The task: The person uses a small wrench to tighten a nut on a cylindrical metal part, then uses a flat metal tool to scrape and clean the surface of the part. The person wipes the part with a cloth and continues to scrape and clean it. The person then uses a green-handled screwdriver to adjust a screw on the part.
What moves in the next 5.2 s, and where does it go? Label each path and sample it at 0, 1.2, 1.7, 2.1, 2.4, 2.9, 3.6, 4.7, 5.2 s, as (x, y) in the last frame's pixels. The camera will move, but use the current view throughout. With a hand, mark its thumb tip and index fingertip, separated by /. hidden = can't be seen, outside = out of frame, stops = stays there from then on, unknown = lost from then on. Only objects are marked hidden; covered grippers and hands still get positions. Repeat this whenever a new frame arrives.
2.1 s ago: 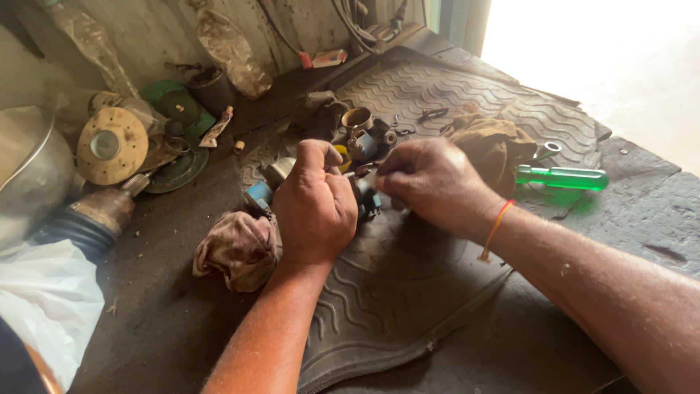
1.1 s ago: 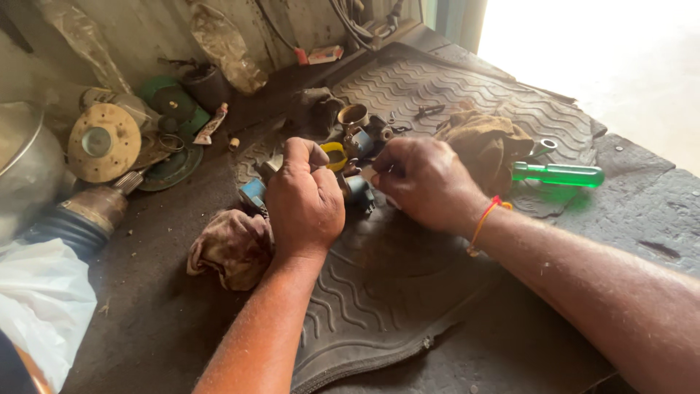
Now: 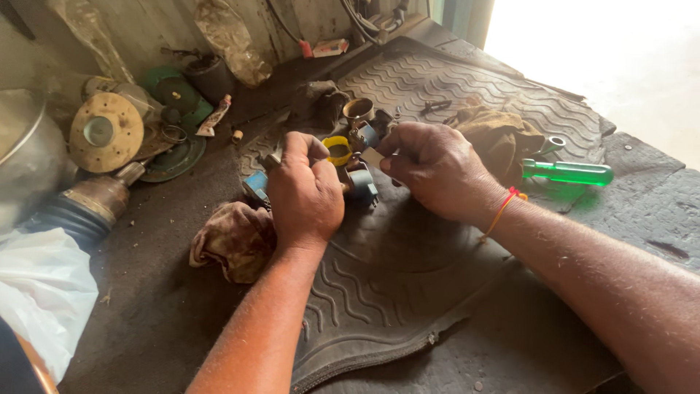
cylindrical metal part with teal end: (349, 185) (339, 192) (336, 187) (332, 188) (336, 190) (361, 201) (355, 184) (353, 198) (358, 199)
flat metal blade: (374, 160) hidden hidden (358, 274) stops
stained pinkish cloth: (233, 241) (233, 241) (233, 241) (233, 241) (233, 241) (233, 241) (408, 162) (390, 184) (411, 188)
left hand: (317, 158)/(319, 152) (311, 153)/(314, 144) (301, 156)/(306, 144) (296, 160)/(299, 147) (303, 157)/(309, 146) (322, 162)/(324, 147) (389, 171)/(365, 110) (367, 210)/(350, 180) (368, 217)/(346, 189)
right hand: (386, 167)/(385, 155) (381, 180)/(378, 171) (381, 236)/(374, 227) (439, 147)/(434, 142) (456, 144)/(447, 137) (393, 158)/(404, 146) (408, 120)/(396, 119) (415, 213)/(387, 204) (425, 212)/(411, 201)

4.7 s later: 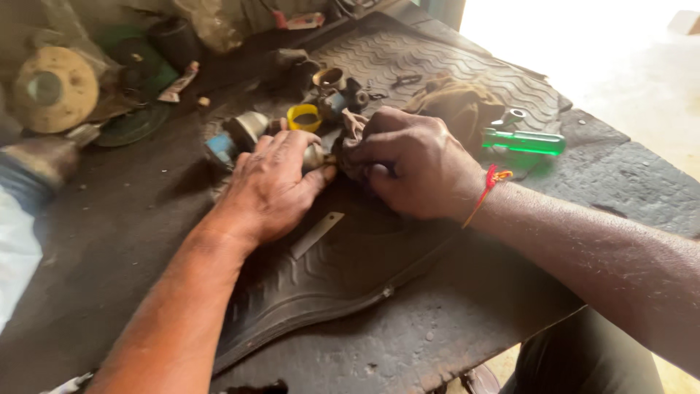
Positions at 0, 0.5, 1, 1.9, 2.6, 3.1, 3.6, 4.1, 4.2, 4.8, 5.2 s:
cylindrical metal part with teal end: (317, 158) (323, 160) (323, 163) (322, 161) (341, 147) (341, 146) (325, 165) (329, 170) (329, 168) (335, 167) (335, 167)
stained pinkish cloth: (354, 144) (375, 150) (345, 141) (348, 137) (380, 148) (387, 152) (328, 116) (356, 141) (369, 157) (382, 197) (382, 197)
brown rag: (457, 107) (457, 107) (457, 107) (457, 107) (457, 107) (457, 107) (457, 107) (457, 107) (457, 107) (439, 98) (411, 97)
left hand: (331, 169)/(316, 141) (331, 176)/(311, 149) (335, 181)/(310, 157) (338, 175)/(313, 157) (357, 163)/(330, 119) (358, 162)/(331, 127) (337, 173)/(318, 166) (349, 180)/(321, 164) (345, 181)/(320, 165) (343, 184)/(320, 170) (345, 184)/(323, 170)
right hand: (375, 170)/(348, 159) (386, 171)/(373, 160) (353, 166)/(340, 153) (357, 161)/(354, 146) (356, 117)/(350, 92) (393, 80)/(377, 115) (346, 182)/(322, 127) (404, 202)/(356, 149) (402, 215)/(368, 181) (439, 137)/(429, 141) (405, 115)/(414, 112)

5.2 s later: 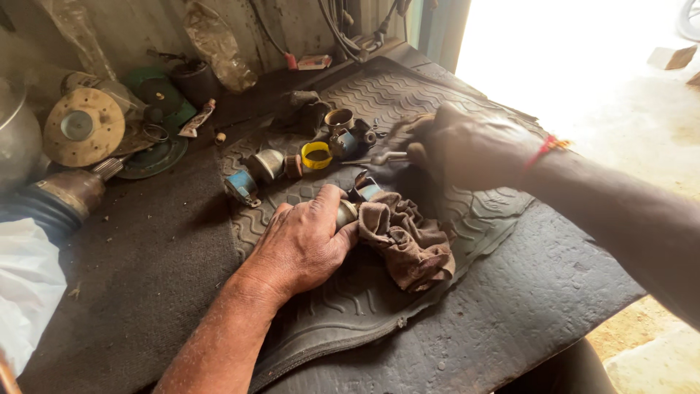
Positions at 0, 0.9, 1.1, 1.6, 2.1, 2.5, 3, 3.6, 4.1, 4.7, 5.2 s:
cylindrical metal part with teal end: (350, 207) (351, 206) (352, 206) (318, 170) (313, 165) (291, 154) (320, 171) (317, 170) (314, 170) (319, 173) (326, 165)
stained pinkish cloth: (405, 241) (405, 241) (385, 249) (356, 261) (361, 286) stops
brown rag: (421, 140) (178, 235) (207, 196) (207, 196) (207, 196) (207, 196) (207, 196) (195, 219) (379, 73) (370, 199) (445, 181)
left hand: (360, 225)/(338, 210) (351, 219)/(349, 220) (353, 221)/(342, 208) (332, 175)/(322, 177) (315, 171)/(317, 173) (283, 159)/(296, 166) (325, 173)/(320, 169) (347, 188)/(329, 176) (325, 173)/(318, 174) (329, 179)/(317, 177) (337, 171)/(328, 169)
right hand: (416, 157)/(423, 153) (232, 215)/(195, 178) (366, 262)/(346, 199) (372, 315)/(349, 276) (474, 156)/(474, 156) (386, 180)/(386, 180) (365, 287)/(348, 272) (216, 148)/(196, 137) (436, 96)/(444, 94) (413, 211)/(382, 207) (484, 215)/(444, 201)

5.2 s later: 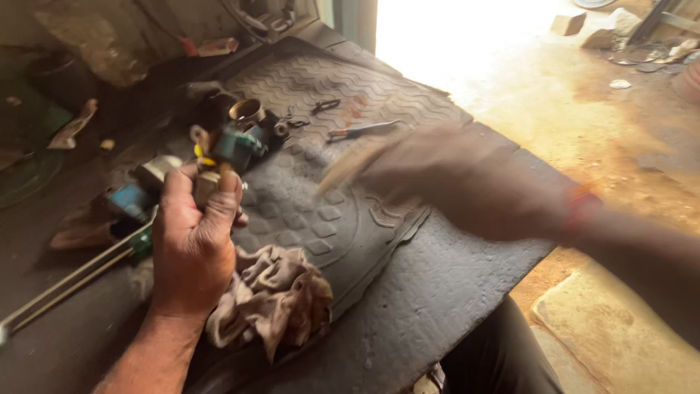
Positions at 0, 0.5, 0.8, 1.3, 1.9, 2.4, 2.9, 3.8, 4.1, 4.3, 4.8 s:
cylindrical metal part with teal end: (221, 167) (303, 222) (36, 131) (26, 136) (263, 211) (257, 198) (267, 203) (285, 213) (275, 211) (286, 212) (285, 210)
stained pinkish cloth: (273, 299) (273, 299) (134, 294) (61, 311) (61, 311) (61, 311) (61, 311) (285, 126) (309, 186) (317, 187) (318, 194)
brown rag: (361, 170) (415, 204) (320, 161) (330, 181) (408, 175) (355, 199) (24, 181) (1, 263) stops
left hand: (232, 174)/(228, 170) (301, 224)/(288, 211) (62, 152)/(63, 155) (37, 139)/(53, 155) (271, 219)/(256, 205) (264, 202)/(254, 196) (308, 229)/(287, 210) (297, 224)/(279, 204) (292, 224)/(271, 199) (298, 224)/(278, 190) (302, 224)/(282, 191)
right hand: (403, 200)/(363, 191) (474, 181)/(440, 187) (395, 127)/(382, 142) (385, 164)/(348, 169) (407, 189)/(384, 200) (370, 208)/(359, 213) outside (286, 88)/(255, 64) (309, 219)/(264, 181) (321, 199)/(280, 183) (322, 184)/(292, 175)

